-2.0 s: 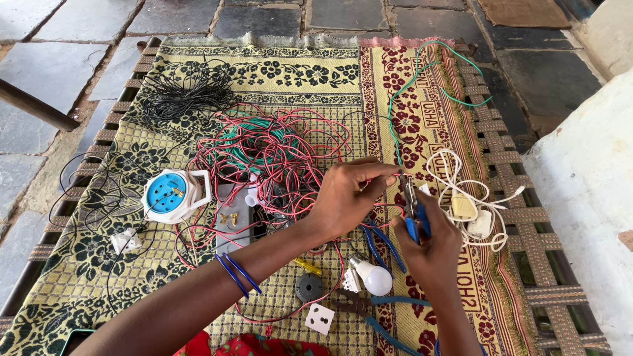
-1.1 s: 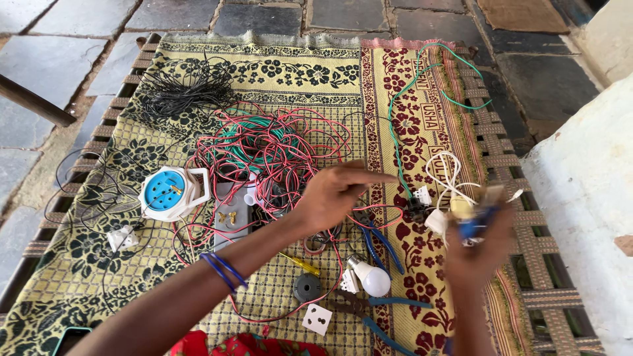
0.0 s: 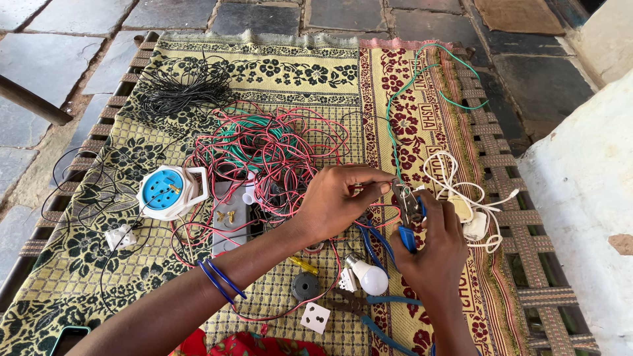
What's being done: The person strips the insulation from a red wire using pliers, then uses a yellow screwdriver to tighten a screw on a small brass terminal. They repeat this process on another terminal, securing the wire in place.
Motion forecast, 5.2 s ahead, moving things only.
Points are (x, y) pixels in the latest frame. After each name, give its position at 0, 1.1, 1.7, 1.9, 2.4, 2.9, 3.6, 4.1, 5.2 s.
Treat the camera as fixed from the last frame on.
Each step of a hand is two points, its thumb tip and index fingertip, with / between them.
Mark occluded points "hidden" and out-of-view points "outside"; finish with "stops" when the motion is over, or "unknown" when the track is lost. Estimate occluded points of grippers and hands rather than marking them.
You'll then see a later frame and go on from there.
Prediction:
blue-handled wire stripping pliers: (408, 212) (431, 232) (403, 212) (403, 214) (407, 214) (409, 218) (413, 215) stops
right hand: (399, 229)/(423, 192) (416, 222)/(441, 201) (392, 228)/(414, 188) (390, 229)/(416, 188) (395, 229)/(425, 190) (392, 235)/(414, 195) (404, 235)/(425, 196) (399, 231)/(428, 191) (408, 234)/(432, 193)

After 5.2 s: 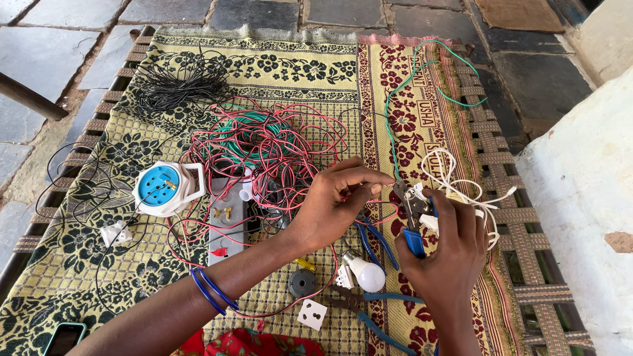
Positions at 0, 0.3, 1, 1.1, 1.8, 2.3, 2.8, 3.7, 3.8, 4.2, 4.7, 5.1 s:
blue-handled wire stripping pliers: (412, 214) (415, 214) (420, 215) (422, 215) (347, 230) (330, 236) (21, 208) stops
red wire: (388, 185) (388, 184) (388, 184) (389, 186) (324, 168) (289, 177) (274, 174) (235, 189) (234, 189) (209, 191) (206, 193) (229, 195)
left hand: (379, 188)/(392, 183) (378, 189)/(390, 184) (379, 187)/(393, 183) (380, 189)/(393, 185) (314, 171)/(322, 167) (285, 183)/(286, 170) (261, 180)/(260, 171) (176, 161)/(172, 162) (179, 158)/(174, 162) (190, 185)/(200, 181) (196, 188)/(204, 188) (179, 174)/(191, 175)
right hand: (407, 233)/(431, 192) (410, 233)/(430, 194) (413, 233)/(433, 198) (418, 231)/(437, 201) (355, 231)/(382, 205) (340, 233)/(374, 216) (278, 198)/(278, 181) (237, 200)/(236, 196) (234, 197)/(235, 193) (217, 202)/(215, 192) (209, 203)/(212, 195) (232, 202)/(231, 199)

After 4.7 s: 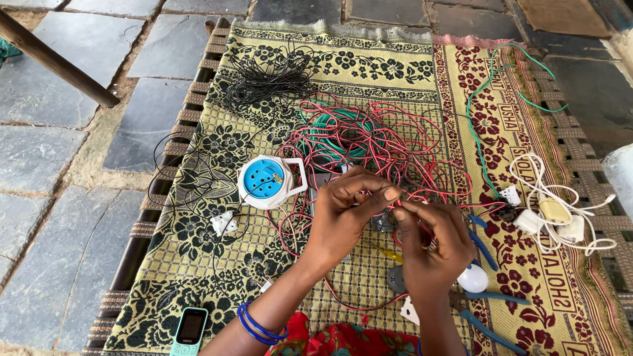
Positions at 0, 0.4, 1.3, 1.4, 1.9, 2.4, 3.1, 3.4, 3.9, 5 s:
red wire: (399, 201) (406, 202) (392, 196) (391, 197) (386, 181) (375, 179) (374, 181) (374, 181) (367, 184) (369, 188)
left hand: (392, 196)/(396, 195) (371, 181)/(382, 183) (386, 195)/(386, 191) (385, 195)/(389, 190) (368, 176)/(374, 169) (366, 173)/(369, 171) (368, 180)/(369, 177) (367, 181)/(368, 180) stops
right hand: (398, 210)/(406, 203) (413, 209)/(406, 206) (396, 205)/(391, 201) (400, 201)/(390, 202) (388, 189)/(393, 182) (381, 185)/(378, 182) (374, 182)/(380, 177) (378, 185)/(380, 183) (382, 189)/(371, 190) (374, 196)/(377, 185)

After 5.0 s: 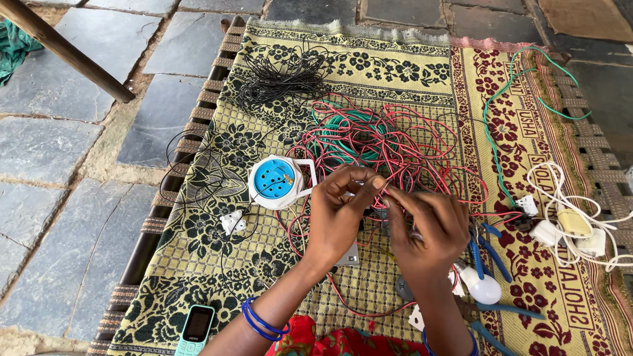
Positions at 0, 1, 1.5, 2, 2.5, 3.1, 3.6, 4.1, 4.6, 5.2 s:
red wire: (385, 191) (388, 199) (381, 216) (373, 225) (373, 220) (376, 215) (380, 214) stops
small brass terminal: hidden hidden (326, 208) (326, 207) (342, 195) (360, 199) (366, 201) (370, 203) stops
left hand: (378, 183)/(380, 181) (366, 182)/(371, 177) (323, 210)/(324, 197) (327, 212)/(329, 201) (341, 203)/(341, 191) (361, 209)/(360, 194) (366, 212)/(364, 196) (369, 211)/(367, 197) stops
right hand: (389, 199)/(394, 189) (395, 206)/(393, 195) (382, 224)/(385, 209) (376, 231)/(378, 223) (377, 227)/(379, 220) (382, 219)/(384, 215) (387, 218)/(389, 213) (388, 218)/(392, 217) stops

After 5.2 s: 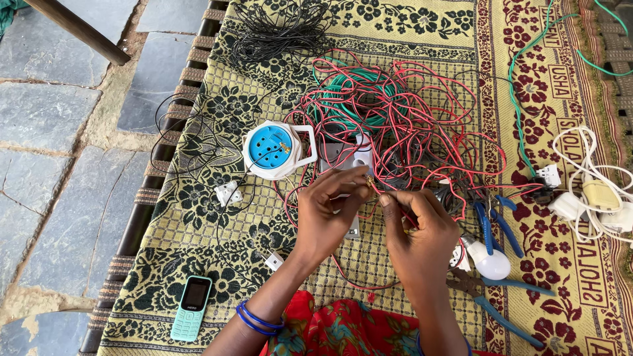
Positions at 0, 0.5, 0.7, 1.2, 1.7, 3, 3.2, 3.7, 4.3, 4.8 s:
red wire: (378, 192) (378, 194) (378, 193) (370, 187) (374, 181) (373, 175) stops
small brass terminal: (369, 182) (368, 184) (368, 184) (352, 169) (354, 161) (358, 158) stops
yellow screwdriver: (398, 236) (398, 236) (398, 236) (398, 236) (397, 231) (412, 150) (407, 145) (403, 146) (403, 145) (389, 139)
left hand: (364, 193)/(366, 169) (357, 177)/(366, 178) (356, 177)/(364, 180) (345, 164)/(350, 171) (346, 154)/(351, 157) (348, 150)/(353, 155) (350, 151)/(354, 155) (352, 151)/(356, 155) stops
right hand: (386, 198)/(390, 198) (385, 199)/(389, 196) (385, 199)/(388, 192) (408, 193)/(416, 186) (402, 241)/(402, 226) (422, 149)/(448, 122) (420, 147)/(441, 117) (417, 147)/(430, 118) (416, 144)/(429, 115) (409, 129)/(403, 92)

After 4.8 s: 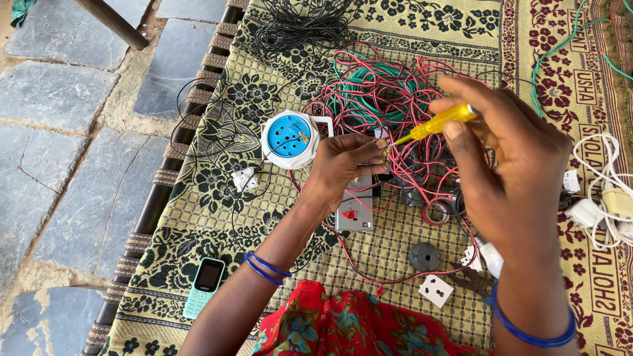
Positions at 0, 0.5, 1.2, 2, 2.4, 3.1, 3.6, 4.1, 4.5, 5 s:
yellow screwdriver: (433, 126) (420, 112) (411, 123) (404, 130) (413, 125) (414, 125) (418, 124) (418, 125) (413, 131) (419, 126)
right hand: (450, 117)/(448, 80) (440, 103)/(422, 93) (430, 119)/(396, 103) (428, 133)/(396, 122) (436, 131)/(406, 120) (434, 137)/(413, 105) (420, 122)/(429, 108) (441, 139)/(436, 115) (419, 131)/(473, 122) (420, 134)/(427, 112)

